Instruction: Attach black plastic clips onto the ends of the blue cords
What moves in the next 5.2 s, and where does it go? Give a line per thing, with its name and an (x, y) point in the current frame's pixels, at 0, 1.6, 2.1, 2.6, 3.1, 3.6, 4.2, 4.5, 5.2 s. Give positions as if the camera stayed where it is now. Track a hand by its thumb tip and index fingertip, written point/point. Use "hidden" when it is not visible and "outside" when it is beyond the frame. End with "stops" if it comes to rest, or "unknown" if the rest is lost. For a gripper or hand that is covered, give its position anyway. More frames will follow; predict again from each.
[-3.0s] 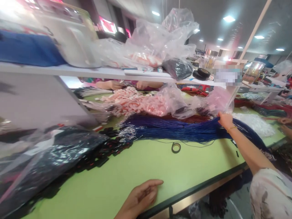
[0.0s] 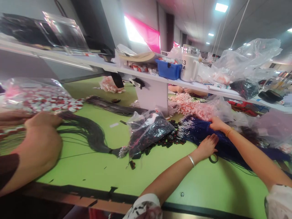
blue cord bundle: (228, 139) (236, 134) (239, 135) (244, 145) (241, 148) (243, 162) (246, 187) (230, 184) (236, 189)
left hand: (217, 150)/(217, 139) (210, 141)/(208, 132) (209, 140)/(208, 133) (206, 141)/(208, 140) (204, 130)/(203, 129) (189, 124)/(186, 122) (192, 159)/(194, 145) (188, 171)/(185, 159) (175, 162)/(182, 160)
right hand: (210, 126)/(209, 127) (215, 120)/(217, 126) (232, 119)/(230, 124) (242, 125)/(246, 130) (243, 128)/(247, 137) unknown

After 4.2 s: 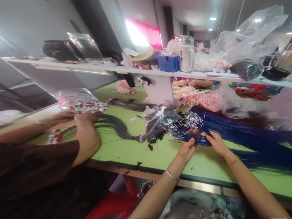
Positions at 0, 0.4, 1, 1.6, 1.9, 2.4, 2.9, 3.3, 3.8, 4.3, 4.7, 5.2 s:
blue cord bundle: (242, 155) (227, 156) (235, 160) (229, 163) (231, 165) (237, 168) (223, 163) (233, 170) (228, 163) stops
indigo cord bundle: (233, 125) (233, 125) (233, 125) (233, 125) (233, 125) (233, 125) (233, 125) (233, 125) (233, 125) (230, 121) (221, 115) (218, 114)
left hand: (195, 138)/(197, 128) (192, 149)/(191, 140) (182, 142)/(188, 141) (178, 141)/(182, 146) (173, 140)/(178, 151) (201, 176)/(199, 162) (189, 159)/(187, 156) (193, 165)/(194, 151) (190, 157)/(190, 143) (204, 150)/(205, 137) (222, 131)/(224, 123) (215, 124)/(213, 115)
right hand: (205, 134)/(201, 135) (189, 139)/(191, 141) (191, 154)/(195, 148) (198, 150)/(201, 155) (200, 164)/(201, 150) (211, 158)/(213, 156) (238, 169)/(233, 164) (274, 181)/(273, 176) (244, 134)/(242, 132) (234, 124)/(233, 123) (221, 118)/(220, 118) (209, 112)/(210, 112)

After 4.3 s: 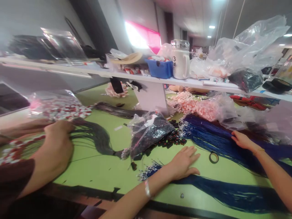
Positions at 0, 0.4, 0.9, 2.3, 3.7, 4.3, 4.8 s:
indigo cord bundle: (228, 133) (219, 127) (216, 126) (240, 149) (224, 170) (203, 169) (203, 169)
left hand: (198, 174)/(200, 155) (220, 147)/(222, 136) (212, 136)/(209, 125) (212, 151)/(202, 145) (202, 175)/(200, 154) (208, 150)/(210, 139) (208, 142)/(207, 131)
right hand: (233, 136)/(232, 136) (219, 130)/(218, 129) (206, 123)/(206, 123) (277, 151)/(275, 148) unknown

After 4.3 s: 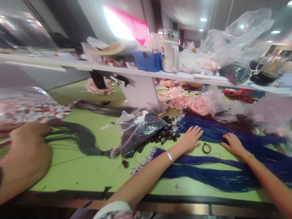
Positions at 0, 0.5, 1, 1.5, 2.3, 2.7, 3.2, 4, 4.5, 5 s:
brown cord bundle: (228, 125) (228, 125) (228, 125) (224, 124) (222, 125) (222, 125) (223, 113) (241, 125) (229, 130) (225, 119)
left hand: (201, 143)/(203, 132) (202, 136)/(200, 125) (201, 135)/(199, 125) (200, 134)/(198, 125) (200, 133)/(198, 125) (200, 133)/(198, 125) (200, 133)/(198, 124) (230, 118)/(235, 116) (211, 140)/(222, 133) (211, 121)/(202, 118)
right hand: (222, 141)/(222, 138) (198, 114)/(196, 115) (185, 112)/(187, 111) (191, 107)/(191, 108) (189, 110)/(190, 112) (187, 112)/(189, 111) (192, 104)/(193, 105) (213, 123)/(213, 121) unknown

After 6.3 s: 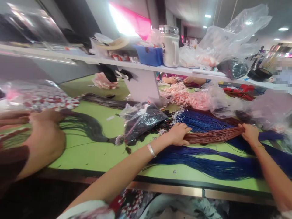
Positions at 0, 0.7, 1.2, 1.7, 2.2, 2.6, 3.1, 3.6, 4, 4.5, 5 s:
brown cord bundle: (212, 136) (213, 132) (214, 128) (204, 130) (206, 140) (206, 146) (199, 152) (205, 148) (203, 150) stops
right hand: (239, 126)/(244, 130) (253, 122)/(267, 114) (238, 110)/(235, 112) (240, 129)/(247, 132) (240, 144)/(238, 131) (232, 147)/(230, 146) (231, 154)/(229, 154) (230, 149)/(230, 148) (222, 149)/(220, 145) (204, 139)/(206, 141) (205, 134)/(205, 139)

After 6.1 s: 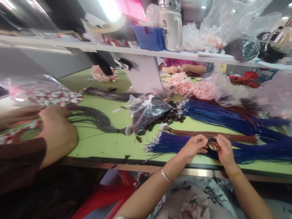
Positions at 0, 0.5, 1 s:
black tape roll: (213, 145) (214, 156) (235, 163)
left hand: (210, 140)/(206, 143) (205, 141)/(201, 143) (230, 149)/(225, 151)
right hand: (217, 138)/(217, 146) (213, 149)/(214, 152) (239, 157)/(238, 156)

